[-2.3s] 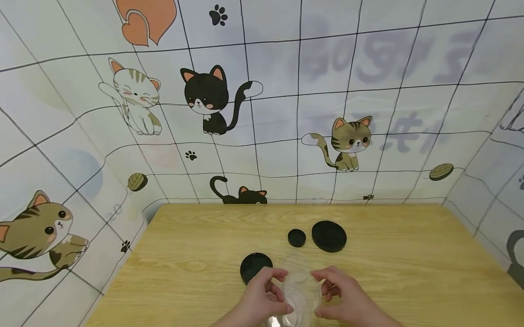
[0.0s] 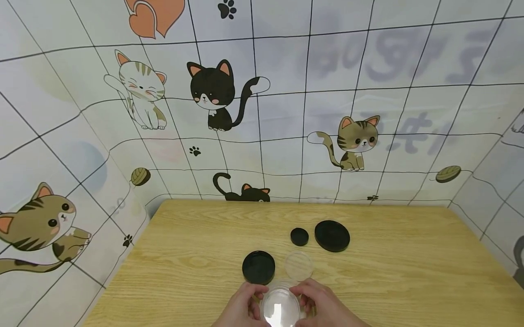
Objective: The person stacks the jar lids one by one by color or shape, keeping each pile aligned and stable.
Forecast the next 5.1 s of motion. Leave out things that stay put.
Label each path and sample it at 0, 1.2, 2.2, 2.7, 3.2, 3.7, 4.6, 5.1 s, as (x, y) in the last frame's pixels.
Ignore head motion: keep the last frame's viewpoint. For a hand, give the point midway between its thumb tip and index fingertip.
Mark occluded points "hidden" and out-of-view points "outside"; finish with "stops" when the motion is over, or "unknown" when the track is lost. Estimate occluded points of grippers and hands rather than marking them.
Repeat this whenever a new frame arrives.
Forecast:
small clear lid: (299, 266) (299, 266) (299, 266) (299, 266) (298, 264) (299, 263) (289, 276) (279, 301)
left hand: (273, 309) (273, 309) (283, 255) (293, 254) (292, 259) (293, 259) (281, 274) (272, 300)
right hand: (295, 310) (295, 309) (314, 266) (314, 268) (311, 267) (311, 266) (302, 279) (292, 300)

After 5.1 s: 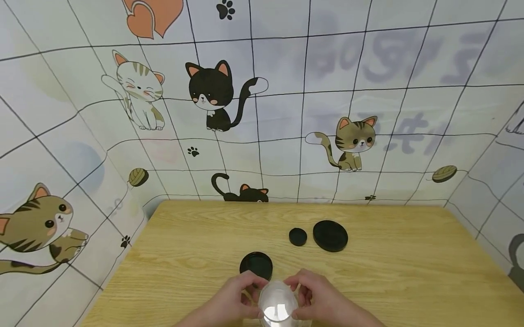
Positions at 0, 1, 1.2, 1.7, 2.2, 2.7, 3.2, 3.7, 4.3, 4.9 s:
left hand: (271, 300) (272, 306) (272, 307) (273, 307) (272, 303) (282, 283) (313, 240) (322, 220) (323, 228) (322, 233)
right hand: (291, 300) (290, 306) (290, 307) (290, 307) (291, 304) (305, 284) (346, 246) (354, 237) (348, 240) (345, 241)

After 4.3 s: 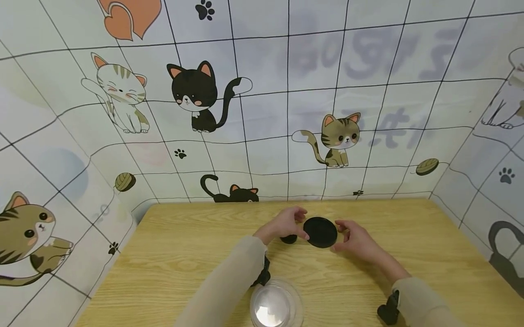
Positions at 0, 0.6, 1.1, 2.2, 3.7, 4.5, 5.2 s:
large black lid: (320, 232) (319, 231) (318, 230) (329, 241) (342, 298) (341, 301) (336, 303)
left hand: (312, 224) (311, 230) (311, 230) (318, 239) (329, 289) (329, 290) (276, 260)
right hand: (336, 235) (334, 236) (333, 235) (346, 243) (363, 303) (363, 302) (321, 257)

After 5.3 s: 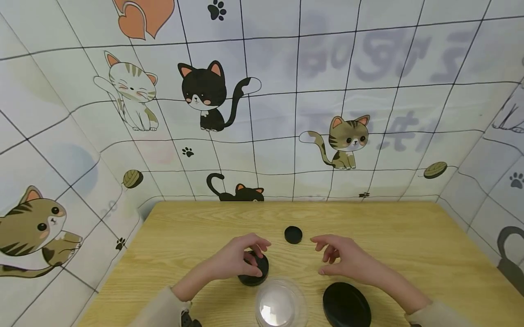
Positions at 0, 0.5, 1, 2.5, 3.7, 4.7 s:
medium black lid: (254, 269) (254, 269) (252, 268) (286, 253) (339, 285) (346, 303)
left hand: (270, 260) (240, 260) (241, 267) (279, 254) (331, 284) (336, 300)
right hand: (316, 256) (277, 254) (268, 258) (301, 253) (356, 289) (362, 306)

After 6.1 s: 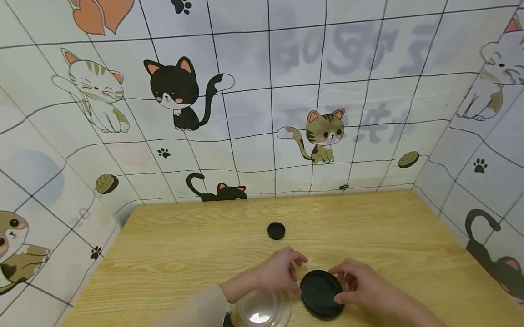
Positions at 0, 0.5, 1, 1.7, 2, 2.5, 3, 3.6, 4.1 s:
small black lid: (276, 231) (276, 231) (276, 231) (276, 231) (275, 229) (278, 231) (292, 246) (312, 279) (313, 285)
left hand: (307, 278) (275, 232) (267, 226) (274, 230) (276, 231) (278, 232) (292, 247) (309, 280) (310, 286)
right hand: (334, 285) (311, 242) (290, 228) (286, 229) (285, 231) (286, 233) (302, 248) (321, 282) (322, 288)

